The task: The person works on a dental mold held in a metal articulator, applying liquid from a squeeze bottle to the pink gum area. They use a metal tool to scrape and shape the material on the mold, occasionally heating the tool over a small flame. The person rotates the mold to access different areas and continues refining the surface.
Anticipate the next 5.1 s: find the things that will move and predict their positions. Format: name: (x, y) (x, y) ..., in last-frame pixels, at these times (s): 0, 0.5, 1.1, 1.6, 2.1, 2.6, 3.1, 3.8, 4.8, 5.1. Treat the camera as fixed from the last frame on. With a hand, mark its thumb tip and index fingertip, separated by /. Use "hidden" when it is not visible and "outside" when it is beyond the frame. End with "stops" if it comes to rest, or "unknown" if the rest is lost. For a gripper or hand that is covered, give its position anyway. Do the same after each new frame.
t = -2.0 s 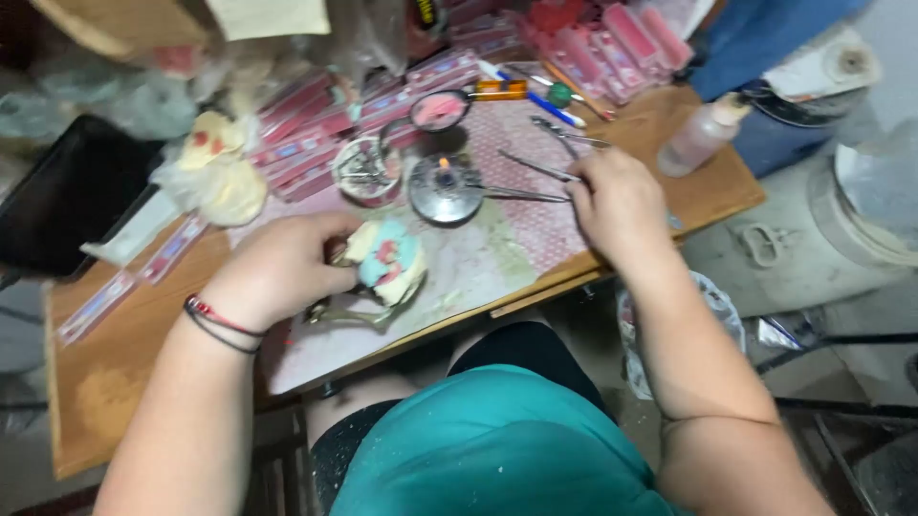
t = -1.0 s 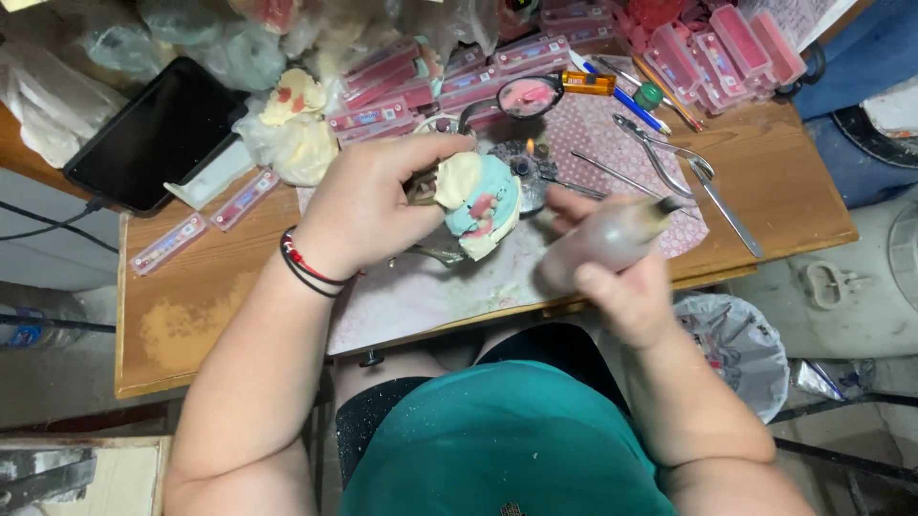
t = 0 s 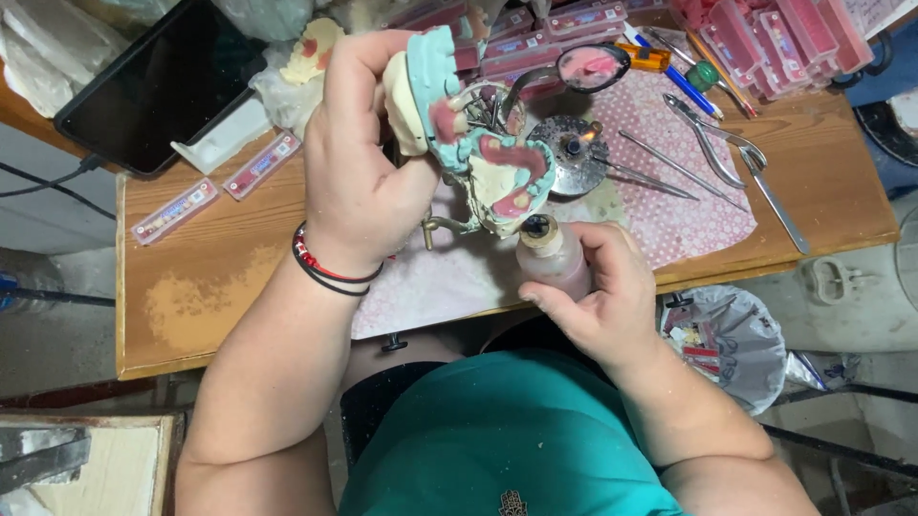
dental mold in metal articulator: (459, 155) (459, 158) (470, 172) (481, 191) (487, 199) (471, 211) (466, 199) (457, 209) (419, 210) (413, 198)
translucent squeeze bottle with nozzle: (552, 259) (570, 256) (574, 250) (559, 254) (577, 250) (570, 267) (571, 256) (546, 258) (539, 261) (546, 277)
left hand: (443, 119)/(417, 56) (434, 118)/(415, 59) (476, 187)/(451, 109) (474, 203)/(469, 149) (435, 183)/(485, 158) (454, 178)/(475, 138) (425, 164)/(479, 119) (388, 190)/(480, 117) (444, 210)/(435, 99) (401, 152)/(391, 74)
right hand: (525, 290)/(561, 236) (538, 281)/(584, 227) (552, 285)/(587, 224) (521, 284)/(555, 226) (544, 275)/(583, 224) (544, 306)/(578, 247) (550, 293)/(580, 231) (534, 305)/(554, 238) (525, 300)/(546, 236) (530, 321)/(550, 250)

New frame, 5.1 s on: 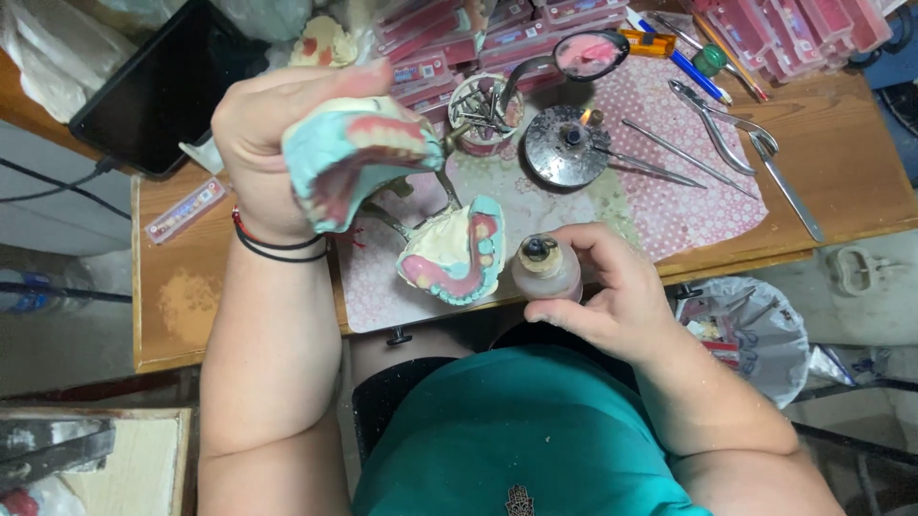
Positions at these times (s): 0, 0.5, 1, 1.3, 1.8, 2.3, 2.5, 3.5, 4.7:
dental mold in metal articulator: (406, 193) (384, 187) (469, 212) (474, 250) (444, 240) (446, 240) (446, 240) (448, 238) (452, 261)
translucent squeeze bottle with nozzle: (546, 271) (550, 273) (647, 228) (615, 216) (560, 229) (559, 232) (554, 232) (578, 234) (559, 225)
left hand: (391, 149)/(381, 72) (335, 99)/(347, 57) (477, 181)/(472, 91) (515, 213)/(514, 134) (480, 194)/(501, 162) (439, 198)/(504, 164) (441, 200)/(503, 168) (441, 206)/(506, 162) (506, 218)/(516, 180)
right hand: (531, 315)/(551, 244) (532, 317)/(555, 246) (612, 272)/(659, 202) (575, 266)/(642, 180) (528, 282)/(585, 198) (526, 276)/(583, 196) (524, 274)/(577, 198) (540, 280)/(602, 199) (521, 269)/(583, 187)

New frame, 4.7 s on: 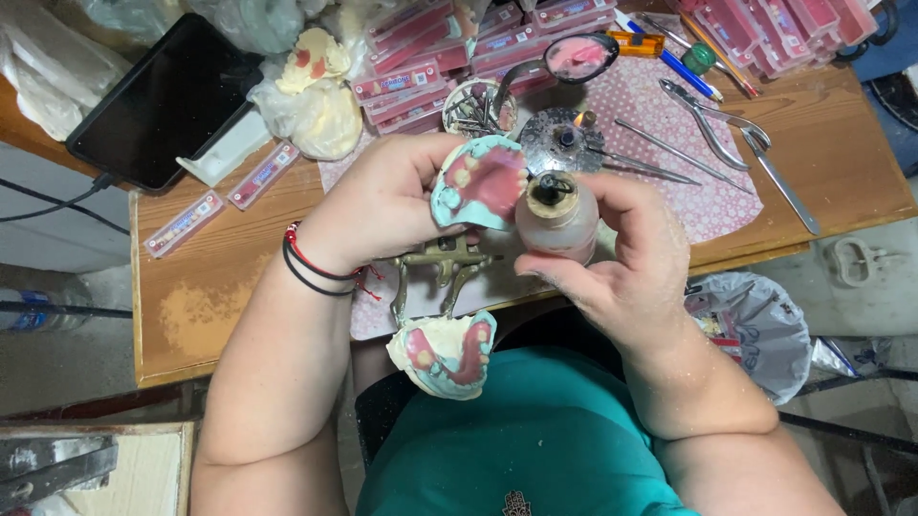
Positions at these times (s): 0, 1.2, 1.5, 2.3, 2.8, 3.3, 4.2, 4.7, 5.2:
dental mold in metal articulator: (450, 261) (441, 262) (441, 262) (438, 267) (435, 266) (435, 262) (430, 231) (405, 250) (376, 213)
translucent squeeze bottle with nozzle: (556, 221) (562, 219) (574, 226) (555, 233) (560, 239) (554, 247) (603, 228) (581, 235) (576, 237)
left hand: (503, 216)/(512, 178) (487, 216)/(493, 192) (489, 229)/(496, 180) (476, 223)/(485, 201) (478, 225)/(477, 197) (478, 226)/(481, 188) (448, 187)/(429, 130) (402, 219)/(405, 187) (385, 228)/(383, 221)
right hand: (520, 266)/(578, 182) (535, 258)/(579, 192) (541, 267)/(594, 190) (525, 273)/(571, 203) (530, 278)/(579, 206) (523, 291)/(571, 213) (570, 268)/(627, 197) (552, 278)/(602, 203) (551, 290)/(601, 198)

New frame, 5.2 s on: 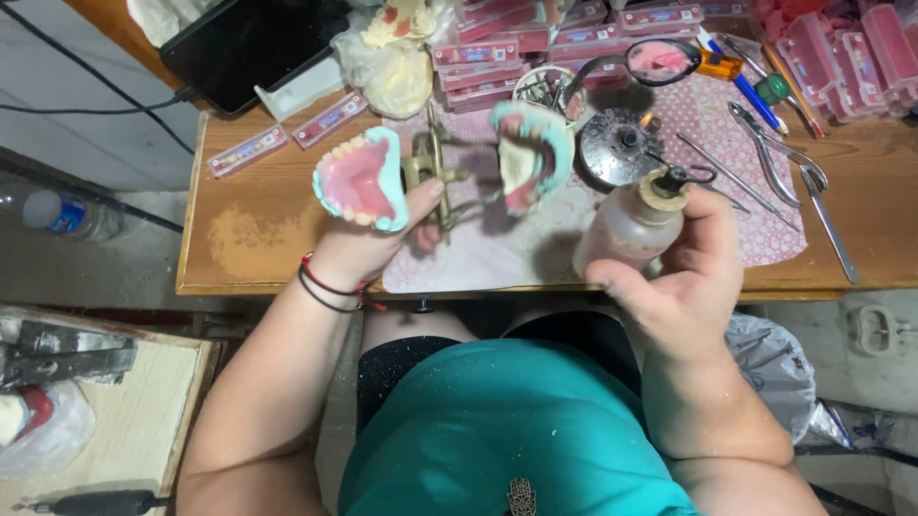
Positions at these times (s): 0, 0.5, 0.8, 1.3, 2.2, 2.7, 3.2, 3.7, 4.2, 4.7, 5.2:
dental mold in metal articulator: (438, 172) (458, 130) (446, 130) (434, 129) (411, 124) (404, 121) (401, 125) (410, 130) (403, 130) (396, 126) (392, 124)
translucent squeeze bottle with nozzle: (631, 229) (467, 234) (472, 241) (463, 255) (449, 261) (454, 259) (459, 254) (454, 241) (470, 260) (475, 259) (447, 270)
left hand: (443, 189)/(442, 182) (464, 154)/(443, 115) (456, 156)/(427, 116) (447, 156)/(413, 113) (436, 140)/(396, 104) (429, 138)/(393, 94) (425, 140)/(392, 98) (431, 151)/(398, 113) (427, 151)/(395, 116) (425, 148)/(388, 107) (422, 143)/(382, 103)
right hand: (596, 275)/(663, 197) (453, 292)/(481, 206) (458, 292)/(486, 209) (451, 307)/(477, 224) (439, 309)/(460, 233) (442, 307)/(465, 231) (449, 305)/(471, 227) (447, 301)/(468, 213) (461, 316)/(480, 231) (463, 312)/(487, 231) (436, 323)/(458, 239)

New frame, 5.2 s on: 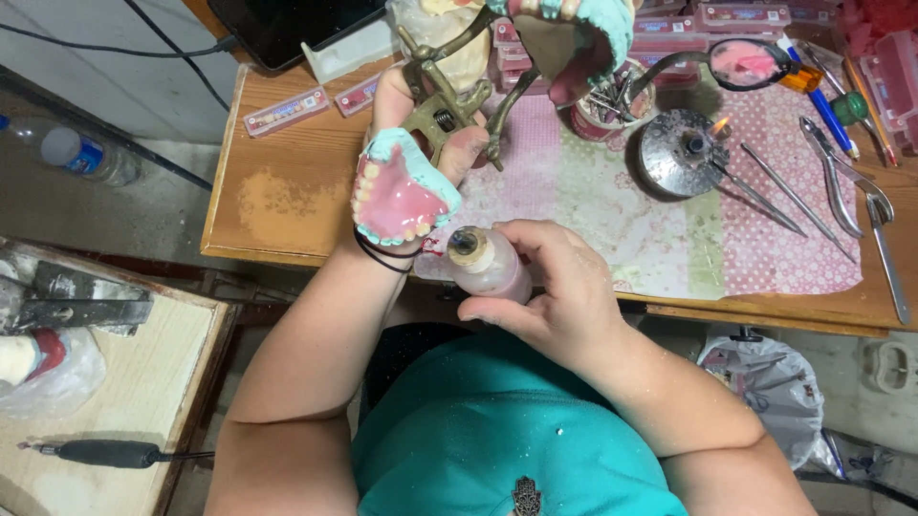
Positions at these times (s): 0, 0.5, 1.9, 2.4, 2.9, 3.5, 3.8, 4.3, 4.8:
translucent squeeze bottle with nozzle: (486, 265) (475, 269) (444, 274) (532, 246) (546, 231) (547, 231) (545, 231) (547, 231) (530, 249)
left hand: (483, 130)/(443, 80) (478, 121)/(434, 64) (473, 124)/(436, 83) (483, 124)/(433, 72) (477, 127)/(430, 74) (478, 120)/(453, 74) (480, 130)/(449, 82) (418, 110)/(439, 74) (481, 140)/(456, 91)
right hand: (469, 319)/(501, 234) (459, 330)/(493, 233) (429, 338)/(460, 237) (508, 304)/(563, 214) (519, 283)/(569, 200) (520, 281)/(571, 202) (519, 283)/(569, 201) (519, 283)/(569, 200) (505, 304)/(554, 212)

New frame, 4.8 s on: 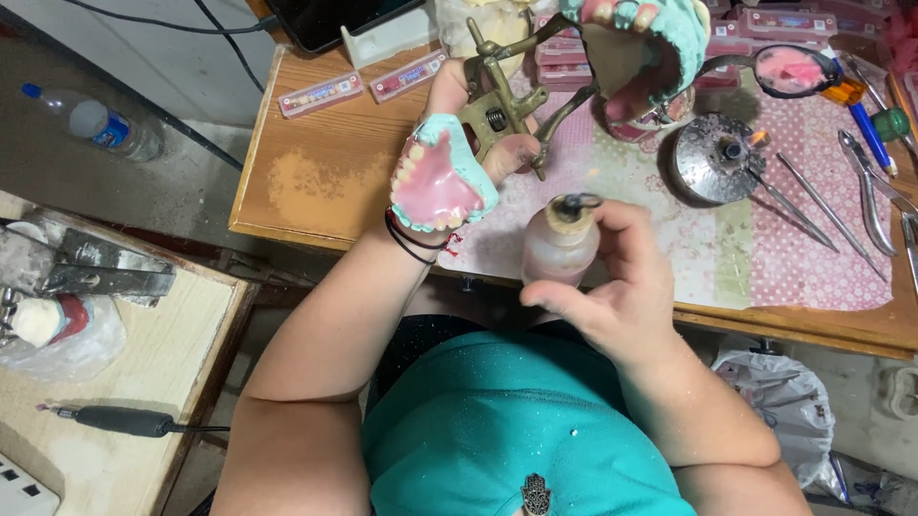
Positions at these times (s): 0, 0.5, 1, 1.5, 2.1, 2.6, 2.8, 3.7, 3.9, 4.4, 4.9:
dental mold in metal articulator: (502, 110) (518, 124) (508, 118) (508, 116) (542, 175) (536, 179) stops
translucent squeeze bottle with nozzle: (559, 245) (536, 258) (566, 260) (642, 244) outside outside outside hidden hidden hidden hidden
long flat metal wax spatula: (911, 251) (911, 251) (911, 251) (911, 251) (911, 251) hidden hidden (713, 271) (703, 271) (686, 284) (686, 278)
left hand: (520, 133)/(497, 82) (552, 155)/(506, 96) (545, 151)/(499, 90) (523, 136)/(506, 69) (556, 204)/(542, 134) (563, 203)/(532, 140) (559, 206)/(530, 159) (552, 200)/(515, 144) (551, 202)/(515, 147) (556, 197)/(517, 152) (555, 196)/(513, 149)
right hand: (530, 299)/(586, 210) (513, 313)/(552, 225) (542, 311)/(587, 230) (607, 289)/(676, 212) outside (910, 249)/(917, 257) (869, 237)/(862, 230) (577, 289)/(606, 281) (574, 286)/(601, 282) (566, 287)/(592, 286) (573, 285)/(598, 284)

